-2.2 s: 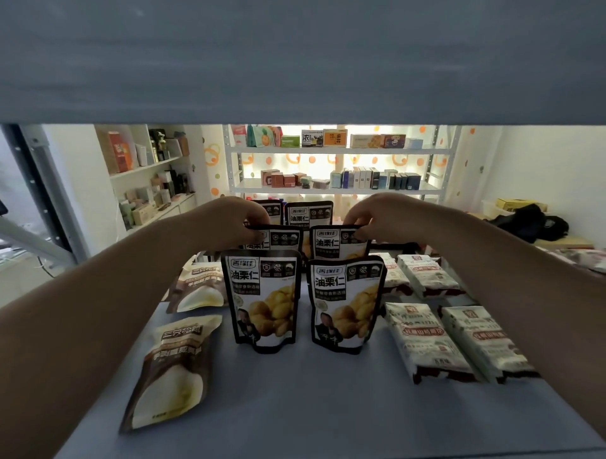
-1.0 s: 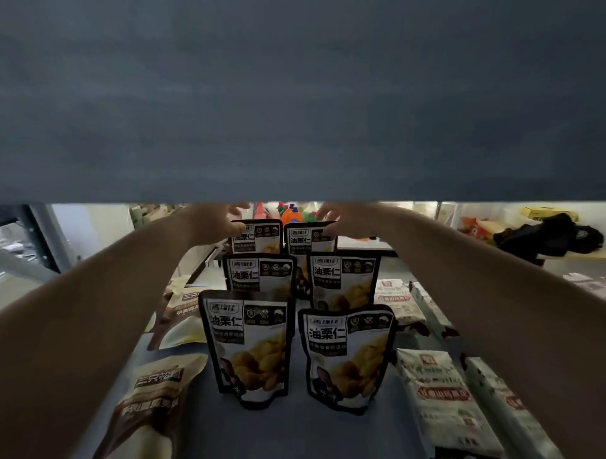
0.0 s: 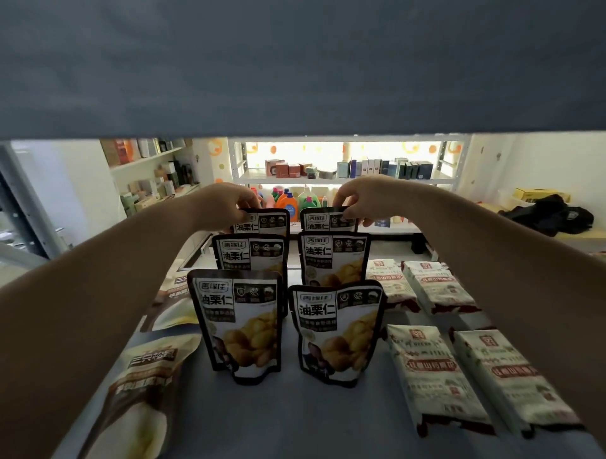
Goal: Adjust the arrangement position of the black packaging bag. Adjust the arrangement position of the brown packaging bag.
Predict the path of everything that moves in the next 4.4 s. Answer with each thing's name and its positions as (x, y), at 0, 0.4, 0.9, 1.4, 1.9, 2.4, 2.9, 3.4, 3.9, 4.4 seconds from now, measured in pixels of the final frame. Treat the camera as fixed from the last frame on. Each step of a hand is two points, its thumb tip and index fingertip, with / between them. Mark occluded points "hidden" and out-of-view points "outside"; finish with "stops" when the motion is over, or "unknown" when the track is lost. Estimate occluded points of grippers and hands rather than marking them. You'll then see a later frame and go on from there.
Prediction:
black chestnut pouch: (239, 326) (239, 326) (239, 326) (247, 337) stops
black chestnut pouch: (336, 333) (336, 333) (336, 333) (346, 334) (348, 339) stops
brown and cream snack bag: (142, 399) (142, 399) (142, 399) (142, 399) (142, 399) (142, 399) (142, 399) (135, 393) (128, 398) (149, 402)
brown and cream snack bag: (173, 303) (173, 303) (173, 303) (173, 303) (173, 303) (173, 303) (173, 303) (173, 303) (192, 303) (196, 300)
left hand: (250, 218)/(259, 214) (244, 204)/(254, 192) (233, 259)/(237, 238) (230, 303)/(240, 294) (235, 332)/(234, 264) outside/(171, 419) outside/(32, 452) (41, 365)/(72, 313) (191, 292)/(208, 275) (198, 299)/(215, 286)
right hand: (343, 217)/(336, 215) (334, 199)/(330, 190) (336, 275)/(325, 256) (350, 305)/(338, 266) (355, 320)/(346, 250) outside/(265, 403) outside/(99, 412) (78, 451)/(130, 380) outside/(108, 380) outside/(131, 403)

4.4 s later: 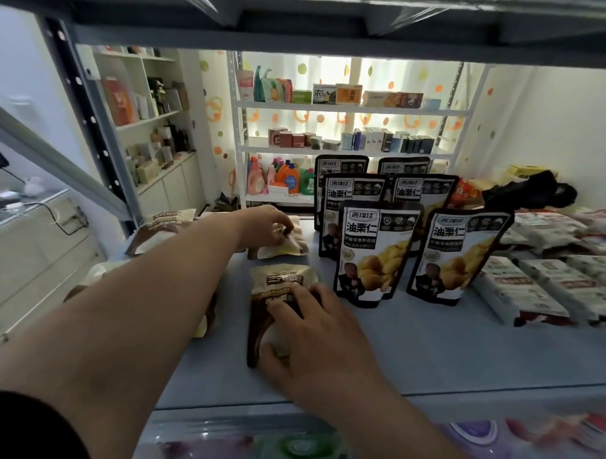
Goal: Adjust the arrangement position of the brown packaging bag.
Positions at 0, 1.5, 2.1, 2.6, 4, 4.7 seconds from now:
brown and cream snack bag: (281, 312) (282, 308) (284, 307) (285, 308) (290, 303) (291, 315)
brown and cream snack bag: (205, 317) (185, 295) (201, 312) (197, 318) stops
brown and cream snack bag: (95, 279) (95, 279) (95, 279) (109, 300) (62, 330) (50, 330)
left hand: (282, 239)/(293, 230) (215, 316)/(217, 278) (223, 348)/(232, 298) (122, 308)/(126, 269) (108, 336)/(130, 291) (172, 226)/(185, 203)
right hand: (264, 344)/(273, 310) (263, 338)/(269, 290) (262, 342)/(269, 290) (261, 340)/(271, 293) (247, 352)/(264, 295) (217, 225)/(198, 208)

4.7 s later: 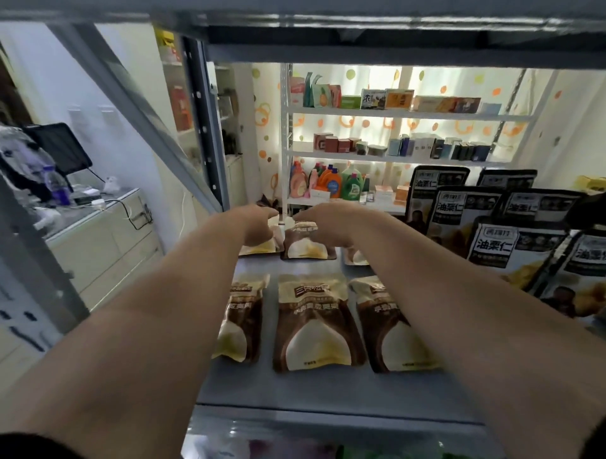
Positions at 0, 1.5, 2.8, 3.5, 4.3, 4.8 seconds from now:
black chestnut pouch: (511, 260) (511, 260) (511, 260) (511, 260) (511, 260) (505, 276)
black chestnut pouch: (580, 279) (580, 279) (580, 279) (580, 279) (580, 279) (594, 281)
brown and cream snack bag: (393, 326) (393, 326) (388, 317) (393, 322) (428, 336) (428, 336)
brown and cream snack bag: (316, 322) (316, 322) (320, 315) (324, 321) (386, 348) (386, 348)
brown and cream snack bag: (355, 256) (355, 256) (355, 256) (355, 256) (400, 249) hidden
left hand: (270, 231)/(278, 209) (274, 239)/(284, 214) (343, 351)/(352, 316) (351, 334)/(358, 298) (402, 248)/(412, 241) (531, 274)/(491, 225)
right hand: (314, 231)/(293, 214) (307, 246)/(287, 241) (384, 335)/(371, 304) (408, 340)/(393, 306) (599, 360)/(562, 329) outside

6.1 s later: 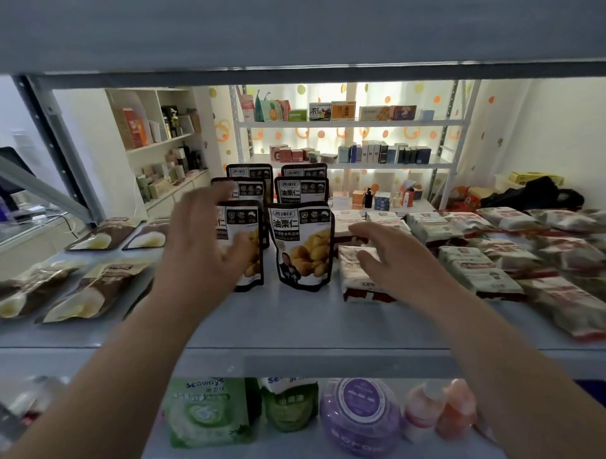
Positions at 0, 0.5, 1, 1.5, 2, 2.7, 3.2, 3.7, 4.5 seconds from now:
left hand: (241, 231)/(231, 188) (400, 318)/(399, 280) (403, 321)/(401, 283) (402, 325)/(402, 283) (259, 178)/(272, 164) (236, 186)/(242, 179) (237, 187)/(242, 185) (233, 154)/(232, 155) (241, 169)/(245, 168)
right hand: (359, 253)/(348, 226) (421, 297)/(411, 272) (439, 286)/(430, 261) (473, 285)/(458, 266) (370, 198)/(361, 192) (308, 186)/(298, 180) (311, 189)/(299, 183) (302, 152)/(306, 152) (316, 170)/(305, 166)

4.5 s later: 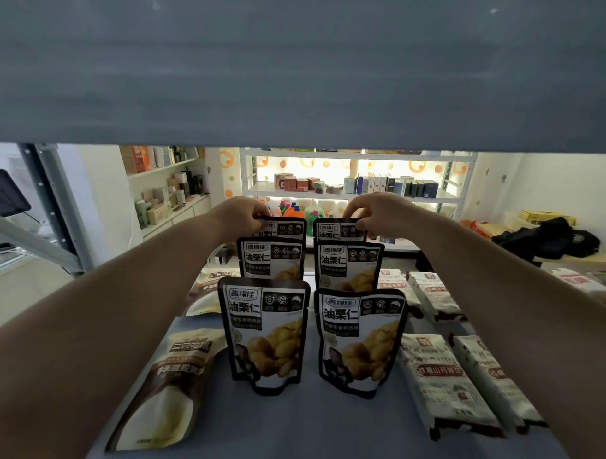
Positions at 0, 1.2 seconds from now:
black chestnut pouch: (280, 229) (233, 265)
black chestnut pouch: (340, 230) (307, 269)
left hand: (267, 221)/(271, 219) outside/(267, 349)
right hand: (356, 226)/(344, 220) outside/(328, 370)

